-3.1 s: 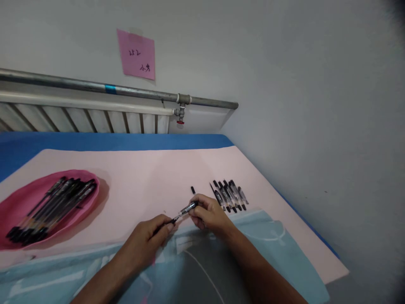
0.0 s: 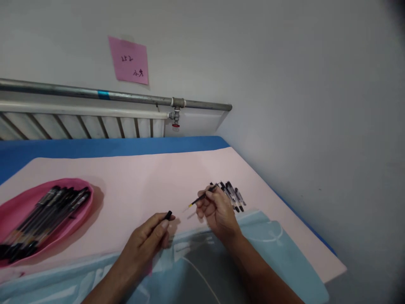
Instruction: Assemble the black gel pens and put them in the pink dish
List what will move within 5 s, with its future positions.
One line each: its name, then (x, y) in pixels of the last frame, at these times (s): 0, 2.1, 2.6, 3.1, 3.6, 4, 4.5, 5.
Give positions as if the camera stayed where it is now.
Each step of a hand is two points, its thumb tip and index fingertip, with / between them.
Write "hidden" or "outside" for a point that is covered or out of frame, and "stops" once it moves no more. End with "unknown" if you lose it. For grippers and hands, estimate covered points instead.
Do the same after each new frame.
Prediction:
silver pen tip cone: hidden hidden (207, 202) (175, 209) (169, 211) (170, 219) (171, 224) (171, 224)
left hand: (170, 221)/(176, 219) (167, 222)/(172, 215) (169, 224)/(176, 217) (164, 220)/(173, 212) (163, 218)/(171, 217) (167, 223)/(173, 222) (169, 227)/(172, 233) (169, 230)/(174, 236)
right hand: (206, 192)/(208, 192) (222, 211)/(218, 210) (212, 210)/(205, 204) (177, 206)/(175, 204) (171, 210)/(169, 208) (168, 211)/(174, 221) (171, 218)/(172, 224) (174, 224)/(171, 224)

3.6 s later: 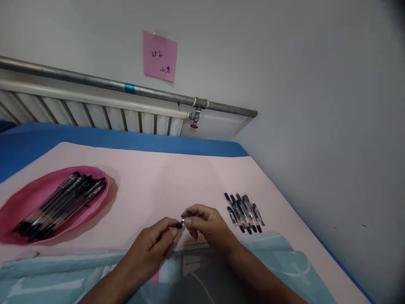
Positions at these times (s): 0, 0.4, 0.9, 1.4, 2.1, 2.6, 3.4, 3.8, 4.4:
black gel pen barrel: (172, 230) (171, 234) (173, 237) (171, 241) (170, 245) (142, 221) (101, 186) (175, 230) (173, 237)
silver pen tip cone: (184, 220) (183, 230) (184, 235) (185, 235) hidden hidden (117, 172) (189, 221) hidden
clear and black pen cap: (232, 215) (232, 215) (232, 215) (232, 215) (232, 215) (230, 214) (227, 213) (210, 214) (194, 228)
left hand: (177, 227)/(184, 226) (181, 233)/(186, 233) (182, 238)/(184, 245) (183, 243)/(186, 250) (180, 246)/(184, 248) unknown
right hand: (186, 219)/(184, 217) (183, 220)/(188, 232) (185, 228)/(185, 234) (189, 237)/(185, 236) (185, 240)/(188, 246) (222, 205)/(216, 209) (231, 215)/(228, 215) (215, 211)/(212, 204) (194, 232)/(187, 219)

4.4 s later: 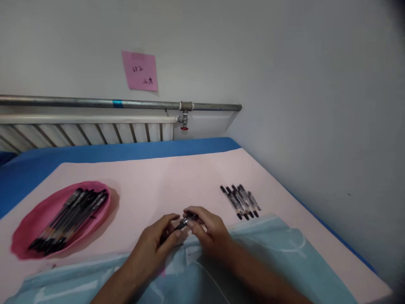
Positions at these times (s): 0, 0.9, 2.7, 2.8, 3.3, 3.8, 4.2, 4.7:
black gel pen barrel: hidden hidden (153, 215) (153, 215) (153, 215) (151, 215) (135, 206) (128, 206)
right hand: (190, 223)/(183, 213) (209, 208)/(203, 202) (253, 202)/(253, 196) (255, 204)/(255, 199) (196, 201)/(191, 201) (182, 184)/(178, 184) (165, 212)/(161, 213) (163, 216)/(163, 216)

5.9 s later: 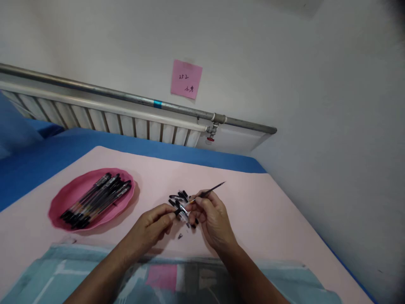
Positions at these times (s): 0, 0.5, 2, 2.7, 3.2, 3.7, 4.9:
black gel pen barrel: (168, 216) (169, 218) (167, 209) (176, 220) (174, 224) (173, 230) (172, 236)
black ink refill: (206, 193) (204, 196) (187, 187) hidden hidden hidden hidden
silver pen tip cone: (180, 236) (180, 236) (181, 237) (192, 207) (186, 219) (184, 227) hidden
left hand: (175, 214)/(179, 217) (176, 214)/(179, 219) (170, 208)/(173, 204) (181, 218)/(186, 221) (181, 222)/(184, 226) (182, 228)/(185, 234) (181, 235)/(176, 246)
right hand: (196, 197)/(198, 197) (193, 204)/(194, 201) (185, 236)/(181, 238) (196, 206)/(192, 203) (187, 218)/(185, 214) (184, 223)/(186, 226) (185, 230)/(186, 235)

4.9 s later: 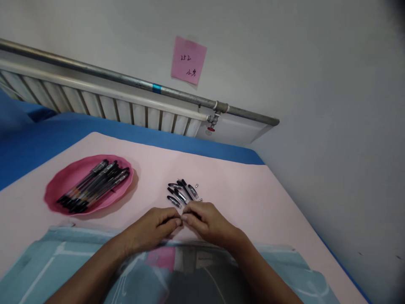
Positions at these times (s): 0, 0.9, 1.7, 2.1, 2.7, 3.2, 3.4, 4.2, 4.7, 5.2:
black gel pen barrel: (172, 221) (171, 218) (156, 200) (164, 204) (119, 168) (95, 170) (102, 168) hidden hidden hidden
clear and black pen cap: (174, 201) (174, 201) (177, 198) (181, 194) (131, 161) hidden hidden hidden hidden hidden
black gel pen barrel: hidden hidden hidden hidden (179, 196) (179, 196) (182, 197) (160, 208) (172, 200) (176, 204)
black ink refill: hidden hidden hidden hidden hidden hidden hidden (180, 200) (205, 184) (208, 186)
right hand: (184, 216)/(186, 220) (182, 211)/(185, 220) (182, 204)/(180, 203) (186, 189)/(187, 188) (184, 197)/(180, 187) (197, 194)/(192, 196) (191, 204)/(189, 206) (191, 205)/(186, 205) (199, 186)/(199, 187) (203, 186)/(205, 185)

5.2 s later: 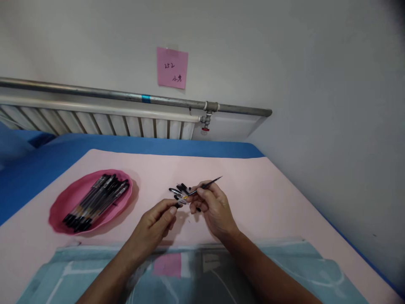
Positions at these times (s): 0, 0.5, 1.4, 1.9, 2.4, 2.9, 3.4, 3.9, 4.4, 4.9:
black gel pen barrel: (170, 210) (170, 210) (170, 212) (169, 212) (172, 216) (172, 218) (172, 224) (172, 225) (172, 225) (171, 228)
silver pen tip cone: hidden hidden hidden (191, 208) (187, 207) (187, 213) (185, 221) (186, 221) (186, 222) (182, 216)
left hand: (177, 208)/(181, 205) (176, 208)/(180, 205) (175, 209)/(180, 213) (175, 210)/(180, 213) (179, 213)/(184, 219) (180, 217)/(184, 223) (181, 222)/(183, 231) unknown
right hand: (199, 188)/(200, 187) (201, 191)/(201, 188) (196, 196)/(189, 189) (195, 213)/(192, 214) (191, 206)/(186, 204) (191, 211)/(186, 209) (191, 217)/(185, 220) (186, 216)/(189, 224) (185, 221)/(185, 221) (185, 223)/(189, 227)

